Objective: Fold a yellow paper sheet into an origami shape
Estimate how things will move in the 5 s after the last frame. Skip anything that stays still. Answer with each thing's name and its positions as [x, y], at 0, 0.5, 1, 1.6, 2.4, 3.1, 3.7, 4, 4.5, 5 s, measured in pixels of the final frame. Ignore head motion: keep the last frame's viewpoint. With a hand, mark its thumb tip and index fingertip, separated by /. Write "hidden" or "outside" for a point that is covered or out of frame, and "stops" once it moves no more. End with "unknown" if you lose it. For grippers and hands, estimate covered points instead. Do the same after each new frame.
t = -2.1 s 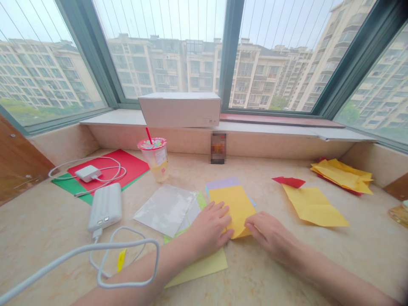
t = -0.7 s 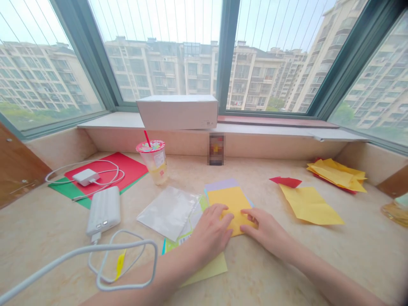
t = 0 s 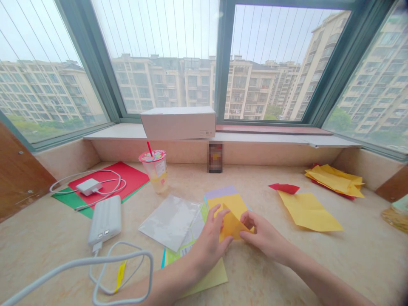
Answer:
folded yellow origami paper: [232, 224] [235, 235] [236, 237] [235, 238] [235, 241] [239, 234] [241, 235] [242, 243] [243, 250] [243, 251]
left hand: [226, 239]/[230, 214] [231, 227]/[230, 224] [235, 234]/[231, 227] [238, 237]/[233, 231] [230, 235]/[234, 218] [225, 224]/[229, 211] [232, 229]/[240, 228] [235, 227]/[235, 232] [235, 232]/[236, 235] [233, 228]/[235, 232]
right hand: [242, 233]/[241, 227] [237, 233]/[231, 221] [236, 237]/[230, 223] [239, 239]/[230, 221] [242, 227]/[237, 226] [251, 229]/[245, 236] [248, 225]/[248, 231] [247, 230]/[247, 236] [248, 237]/[247, 240] [249, 236]/[243, 244]

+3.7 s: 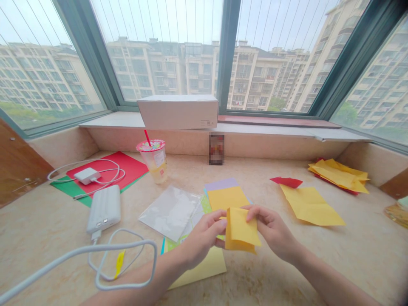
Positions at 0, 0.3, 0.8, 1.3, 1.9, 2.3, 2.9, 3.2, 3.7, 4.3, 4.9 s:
folded yellow origami paper: [241, 229] [242, 237] [243, 243] [243, 244] [242, 240] [229, 221] [234, 227] [234, 226] [232, 225] [235, 230] [239, 232]
left hand: [233, 223]/[241, 221] [235, 220]/[236, 225] [236, 225]/[237, 228] [234, 221]/[235, 225] [234, 220]/[231, 228] [220, 203]/[221, 209] [226, 210]/[227, 217] [225, 211]/[228, 216] [224, 212]/[224, 214] [234, 224]/[231, 227] [241, 231]/[245, 243]
right hand: [249, 218]/[249, 225] [248, 224]/[248, 229] [249, 230]/[247, 233] [249, 229]/[244, 237] [247, 224]/[242, 229] [246, 230]/[242, 216] [242, 230]/[237, 237] [238, 242]/[233, 250] [246, 219]/[247, 218] [242, 219]/[240, 227] [248, 212]/[246, 225]

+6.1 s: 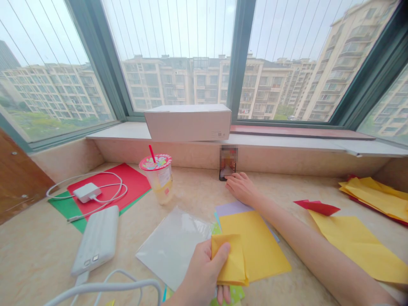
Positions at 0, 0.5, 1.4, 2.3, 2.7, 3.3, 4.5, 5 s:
folded yellow origami paper: [229, 258] [230, 259] [255, 302] [252, 276] [251, 266] [253, 290] [259, 300] [257, 287]
left hand: [233, 241]/[235, 257] [233, 242]/[235, 258] [249, 274]/[255, 302] [255, 282]/outside [255, 277]/outside [252, 272]/outside [244, 265]/[237, 295] [239, 259]/[235, 274]
right hand: [227, 185]/[226, 184] [224, 186]/[224, 189] [264, 277]/[262, 305] [263, 275]/[260, 295] [264, 272]/[261, 296] [262, 282]/[256, 305] [264, 266]/[267, 288] [263, 259]/[260, 273]

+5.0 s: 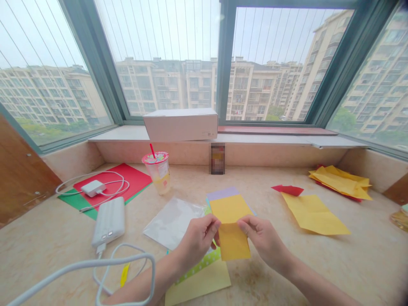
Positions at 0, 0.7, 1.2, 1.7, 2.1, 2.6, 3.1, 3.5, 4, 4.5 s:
folded yellow origami paper: [233, 241] [232, 239] [234, 236] [228, 226] [230, 225] [230, 223] [232, 224] [232, 221] [234, 229] [232, 225]
left hand: [221, 222]/[219, 235] [222, 221]/[222, 231] [221, 220]/[225, 225] [219, 216]/[221, 226] [229, 229]/[230, 243] [227, 228]/[229, 228] [224, 227]/[228, 215] [220, 223]/[226, 211] [223, 226]/[224, 212] [228, 228]/[224, 211]
right hand: [238, 222]/[237, 234] [238, 222]/[232, 225] [240, 220]/[233, 225] [235, 230]/[234, 242] [237, 226]/[238, 244] [237, 226]/[236, 244] [241, 222]/[244, 242] [239, 235]/[233, 216] [245, 226]/[238, 229] [246, 235]/[238, 233]

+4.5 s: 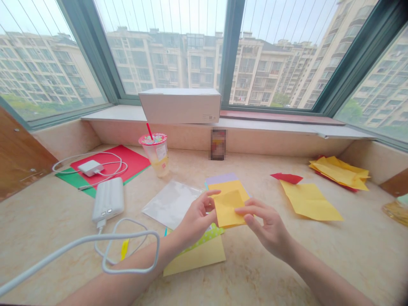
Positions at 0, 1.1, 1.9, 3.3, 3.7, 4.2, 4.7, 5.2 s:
folded yellow origami paper: [229, 208] [231, 223] [224, 209] [232, 226] [230, 224] stops
left hand: [225, 211]/[222, 195] [231, 219]/[234, 224] [231, 215]/[233, 232] [224, 214]/[218, 228] [223, 212]/[214, 227] [223, 210]/[222, 223] [224, 210]/[223, 222] [223, 208]/[222, 218]
right hand: [243, 217]/[235, 215] [237, 210]/[232, 216] [232, 214]/[234, 229] [235, 209]/[234, 219] [236, 209]/[233, 218] [236, 210]/[231, 214] [236, 210]/[230, 213] [236, 209]/[229, 210]

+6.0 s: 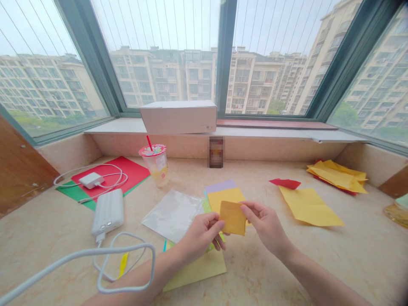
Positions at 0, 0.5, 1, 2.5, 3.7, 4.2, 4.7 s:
folded yellow origami paper: [233, 218] [231, 214] [231, 213] [228, 215] [229, 209] [228, 214] [231, 216]
left hand: [228, 223]/[227, 230] [230, 226]/[230, 225] [227, 224]/[220, 200] [219, 207]/[223, 203] [219, 211]/[224, 205] [218, 215]/[225, 212] [220, 223]/[227, 214]
right hand: [242, 206]/[237, 205] [240, 209]/[234, 211] [239, 210]/[238, 201] [239, 225]/[232, 210] [243, 216]/[233, 206] [244, 218]/[232, 215] [247, 213]/[236, 213]

